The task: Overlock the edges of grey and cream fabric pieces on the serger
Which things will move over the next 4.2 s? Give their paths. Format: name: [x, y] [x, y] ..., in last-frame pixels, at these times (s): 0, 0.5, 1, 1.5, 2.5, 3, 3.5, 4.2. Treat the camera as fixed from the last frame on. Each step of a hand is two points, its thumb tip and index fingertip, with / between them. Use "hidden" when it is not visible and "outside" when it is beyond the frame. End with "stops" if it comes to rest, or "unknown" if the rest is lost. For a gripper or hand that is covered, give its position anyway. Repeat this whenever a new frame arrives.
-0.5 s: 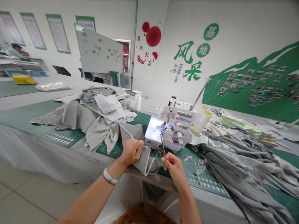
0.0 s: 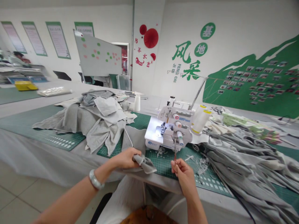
grey fabric piece: [138, 152] [109, 98] stops
metal tweezers: [175, 156] [177, 156] [202, 156] [189, 156] [190, 153] stops
grey fabric piece: hidden hidden hidden hidden [221, 131] [254, 111] [192, 159] [164, 184]
left hand: [139, 165]/[137, 166] [118, 100]/[106, 90] [143, 155]/[141, 147] [143, 156]/[142, 149] [142, 156]/[142, 149] [142, 156]/[142, 150] [148, 162]/[149, 151] [156, 171]/[156, 162]
right hand: [172, 161]/[175, 168] [173, 160]/[175, 167] [195, 162]/[194, 159] [193, 162]/[193, 164] [214, 132]/[217, 130] [272, 98]/[271, 102] [206, 143]/[206, 156] [165, 160]/[158, 158]

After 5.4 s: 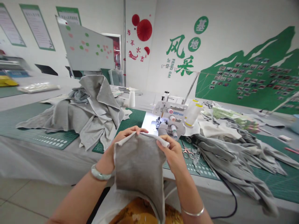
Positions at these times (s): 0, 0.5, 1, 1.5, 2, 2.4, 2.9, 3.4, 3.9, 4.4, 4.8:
grey fabric piece: [140, 165] [140, 152] [140, 159] [140, 160] [138, 159] [137, 158] [137, 158] [137, 157] [138, 157] [138, 157] [137, 154]
left hand: [138, 134]/[136, 139] [134, 130]/[134, 133] [154, 141]/[158, 134] [156, 143]/[158, 132] [154, 143]/[157, 131] [154, 143]/[158, 131] [153, 142]/[158, 130] [154, 141]/[157, 129] [154, 142]/[157, 129] [153, 143]/[157, 129] [152, 136]/[155, 128]
right hand: [156, 141]/[157, 145] [160, 129]/[160, 135] [156, 130]/[158, 134] [157, 132]/[160, 133] [155, 135]/[155, 130] [157, 137]/[157, 131] [154, 135]/[155, 132] [156, 136]/[154, 133] [157, 135]/[156, 131] [157, 137]/[155, 132] [155, 137]/[153, 132]

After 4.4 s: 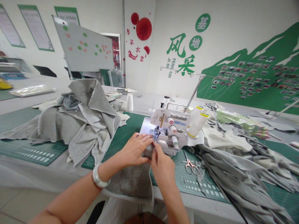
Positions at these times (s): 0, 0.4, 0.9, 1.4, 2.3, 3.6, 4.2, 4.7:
left hand: [150, 158]/[155, 141] [149, 152]/[153, 141] [158, 113]/[156, 116] [162, 113]/[163, 116] [151, 148]/[156, 142] stops
right hand: [155, 151]/[153, 144] [152, 151]/[151, 144] [153, 152]/[152, 144] [152, 152]/[151, 144] [153, 155]/[152, 145] [150, 160]/[152, 146] stops

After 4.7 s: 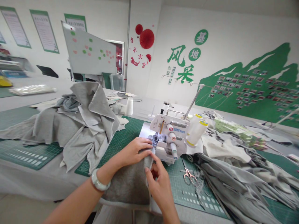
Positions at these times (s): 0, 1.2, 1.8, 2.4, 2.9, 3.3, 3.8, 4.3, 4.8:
grey fabric piece: [129, 180] [134, 174] [136, 167] [140, 165] [142, 160] [143, 156] [144, 151] [144, 141] [145, 135]
left hand: [151, 153]/[154, 148] [149, 152]/[153, 149] [148, 151]/[152, 148] [149, 150]/[154, 149] [149, 147]/[154, 143] stops
right hand: [147, 168]/[149, 153] [147, 167]/[149, 152] [147, 167]/[148, 152] [150, 165]/[150, 151] [150, 162]/[150, 150] [148, 162]/[149, 150] [148, 162]/[149, 149] [146, 160]/[144, 150] [145, 163]/[144, 151]

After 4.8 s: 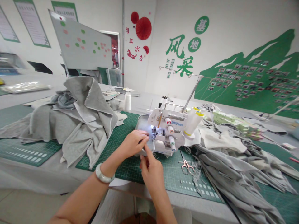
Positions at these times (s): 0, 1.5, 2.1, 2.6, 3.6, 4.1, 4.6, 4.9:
grey fabric piece: [143, 129] [142, 127] [139, 129] [138, 137] [137, 144] [138, 143] [137, 143] [140, 146]
left hand: [148, 139]/[150, 140] [149, 136]/[151, 137] [147, 136]/[149, 137] [127, 152]/[130, 152] [154, 108]/[152, 113] [162, 110]/[163, 112] [157, 108]/[157, 110] [143, 131]/[145, 131]

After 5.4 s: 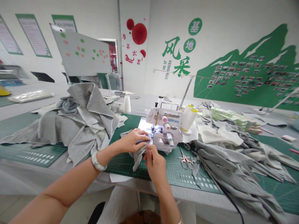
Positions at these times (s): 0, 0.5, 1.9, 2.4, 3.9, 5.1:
left hand: [146, 144]/[151, 141] [148, 146]/[152, 141] [142, 141]/[145, 140] [143, 138]/[146, 139] [156, 110]/[157, 110] [146, 139]/[151, 137]
right hand: [147, 150]/[144, 150] [151, 153]/[147, 154] [149, 156]/[149, 146] [148, 157]/[147, 144] [148, 157]/[149, 144] [148, 156]/[146, 144]

